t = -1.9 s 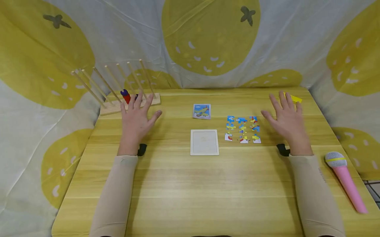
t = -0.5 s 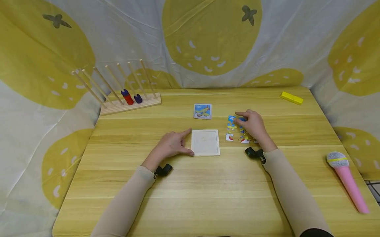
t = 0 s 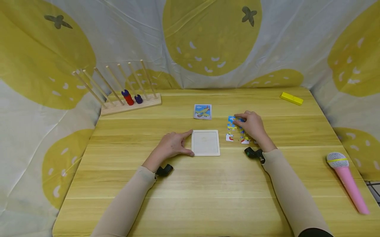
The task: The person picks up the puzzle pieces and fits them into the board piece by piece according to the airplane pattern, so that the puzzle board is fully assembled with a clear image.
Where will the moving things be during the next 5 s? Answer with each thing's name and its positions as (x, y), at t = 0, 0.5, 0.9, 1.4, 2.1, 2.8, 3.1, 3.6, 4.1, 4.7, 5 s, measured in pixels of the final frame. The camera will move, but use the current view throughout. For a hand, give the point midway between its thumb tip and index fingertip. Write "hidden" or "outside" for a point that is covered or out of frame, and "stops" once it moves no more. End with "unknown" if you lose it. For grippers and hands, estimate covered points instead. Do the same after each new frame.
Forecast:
blue corner puzzle piece with cloud: (232, 120) (231, 120) (220, 122) (198, 135) stops
right hand: (231, 119) (230, 119) (219, 122) (197, 133) (195, 134) (209, 124) (231, 116) (244, 117) (242, 119) stops

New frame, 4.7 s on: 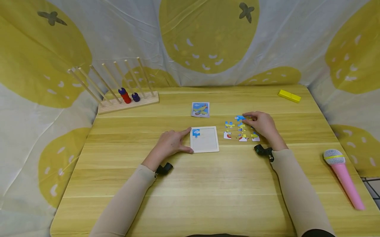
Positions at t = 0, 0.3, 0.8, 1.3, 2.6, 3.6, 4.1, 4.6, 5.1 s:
blue sky puzzle piece: (240, 118) (241, 118) (207, 128) (203, 131) stops
puzzle piece with red airplane tail: (252, 118) (252, 118) (252, 118) (252, 118) (252, 118) (253, 117) (253, 117) (226, 124) (212, 131)
right hand: (240, 118) (240, 118) (206, 129) (201, 131) (252, 114) (251, 117) (251, 117) (225, 124) (210, 132)

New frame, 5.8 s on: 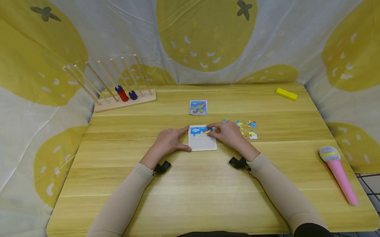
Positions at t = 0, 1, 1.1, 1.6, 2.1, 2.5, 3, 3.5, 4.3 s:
puzzle piece with airplane nose: (226, 121) (226, 121) (226, 121) (227, 122) (227, 123) (226, 122) (200, 136) (196, 137) (195, 137)
right hand: (203, 131) (223, 120) (225, 119) (225, 122) (225, 123) (224, 123) (199, 135) (194, 137) (191, 138)

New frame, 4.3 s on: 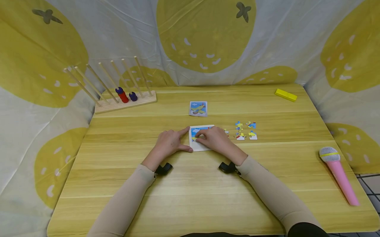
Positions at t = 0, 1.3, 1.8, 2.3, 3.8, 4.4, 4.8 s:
puzzle piece with yellow fuselage: (239, 125) (239, 125) (240, 126) (239, 125) (203, 138) stops
right hand: (191, 139) (238, 127) (238, 128) (238, 127) (202, 138) (198, 139) (220, 124)

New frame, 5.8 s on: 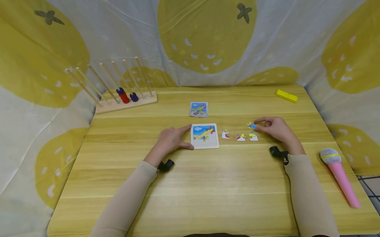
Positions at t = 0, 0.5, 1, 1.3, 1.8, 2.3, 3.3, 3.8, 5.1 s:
blue puzzle piece with wing detail: (252, 126) (253, 126) (231, 128) (214, 134) stops
white and red corner puzzle piece: (226, 134) (226, 134) (226, 134) (226, 134) hidden hidden (226, 134) (226, 135) (198, 142)
right hand: (251, 126) (251, 126) (230, 129) (212, 135) (209, 136) (206, 137) (224, 136) (224, 136) (196, 143)

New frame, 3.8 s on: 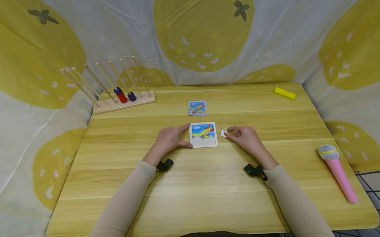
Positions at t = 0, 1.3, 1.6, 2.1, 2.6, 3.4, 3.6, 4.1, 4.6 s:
white and red corner puzzle piece: (224, 133) (196, 141) stops
white, yellow and red puzzle piece: (240, 135) (240, 135) (240, 135) (240, 135) (239, 135) (239, 135) (239, 135) (239, 135) (211, 139)
right hand: (223, 134) (195, 142) (192, 141) (191, 141) (221, 130) (237, 136) (237, 136) (237, 136) (211, 140)

